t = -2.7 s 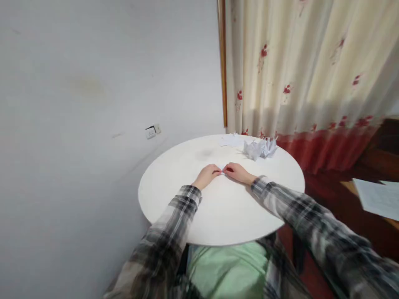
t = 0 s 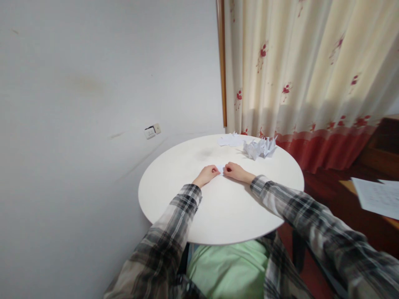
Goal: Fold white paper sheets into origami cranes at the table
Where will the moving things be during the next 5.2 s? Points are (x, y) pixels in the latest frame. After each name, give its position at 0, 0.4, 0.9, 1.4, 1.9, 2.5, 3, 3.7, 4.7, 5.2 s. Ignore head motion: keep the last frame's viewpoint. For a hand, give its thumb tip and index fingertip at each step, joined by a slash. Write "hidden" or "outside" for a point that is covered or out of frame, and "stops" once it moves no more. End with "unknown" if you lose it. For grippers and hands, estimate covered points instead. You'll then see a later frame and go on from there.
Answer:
left hand: (220, 173)/(218, 174) (219, 173)/(221, 174) (219, 173)/(220, 174) (219, 173)/(221, 173) (219, 170)/(221, 171) (212, 171)/(219, 173) (217, 172)/(218, 163) (218, 174)/(219, 168) (218, 174)/(220, 175) (219, 173)/(220, 176)
right hand: (224, 172)/(226, 174) (224, 173)/(223, 169) (227, 172)/(222, 169) (229, 173)/(224, 170) (229, 165)/(226, 170) (229, 171)/(226, 173) (229, 172)/(227, 174) (228, 173)/(225, 174) stops

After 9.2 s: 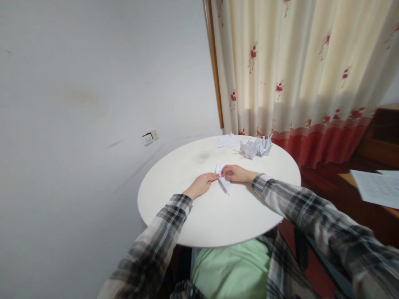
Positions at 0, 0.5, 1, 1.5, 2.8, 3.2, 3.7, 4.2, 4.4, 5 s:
left hand: (211, 180)/(221, 178) (214, 182)/(222, 180) (223, 179)/(222, 181) (224, 185)/(221, 182) (222, 182)/(219, 174) (223, 182)/(217, 171) (219, 181)/(224, 177) (220, 181)/(221, 177) (221, 180)/(221, 178) (219, 176)/(220, 179)

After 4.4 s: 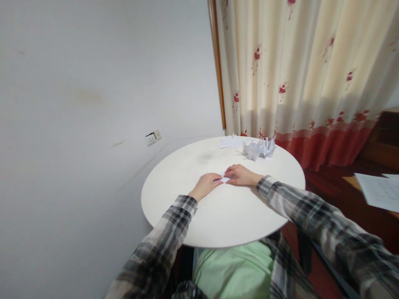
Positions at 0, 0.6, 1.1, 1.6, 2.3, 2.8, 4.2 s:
right hand: (227, 183)/(224, 178) (225, 176)/(227, 178) (226, 177)/(227, 179) (226, 176)/(226, 177) (225, 177)/(226, 177) (227, 177)/(226, 178) (230, 175)/(229, 176)

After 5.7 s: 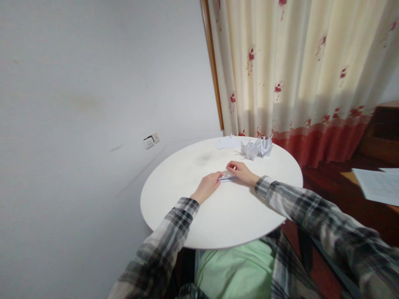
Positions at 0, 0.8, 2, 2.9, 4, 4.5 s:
partly folded white paper crane: (226, 176) (220, 161) (218, 163) (219, 168) stops
left hand: (220, 181)/(224, 177) (215, 169)/(216, 167) (218, 164)/(217, 164) (217, 167)/(215, 162) (218, 167)/(216, 166) (217, 168)/(216, 166)
right hand: (229, 168)/(227, 170) (221, 165)/(224, 169) (219, 164)/(220, 162) (221, 162)/(225, 159) (219, 167)/(219, 165) (220, 166)/(221, 165)

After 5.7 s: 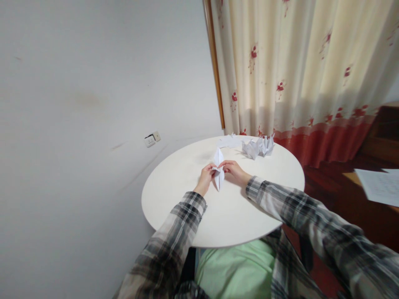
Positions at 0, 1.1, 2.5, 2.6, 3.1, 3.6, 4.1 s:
partly folded white paper crane: (218, 169) (220, 167) (219, 161) (219, 162) (216, 157) stops
left hand: (217, 170)/(217, 168) (218, 166)/(215, 164) stops
right hand: (223, 168)/(220, 168) (224, 167)/(224, 164) (223, 161)/(221, 158) (223, 162)/(221, 160) (221, 161)/(221, 161) (220, 163)/(222, 165) (220, 163)/(223, 166)

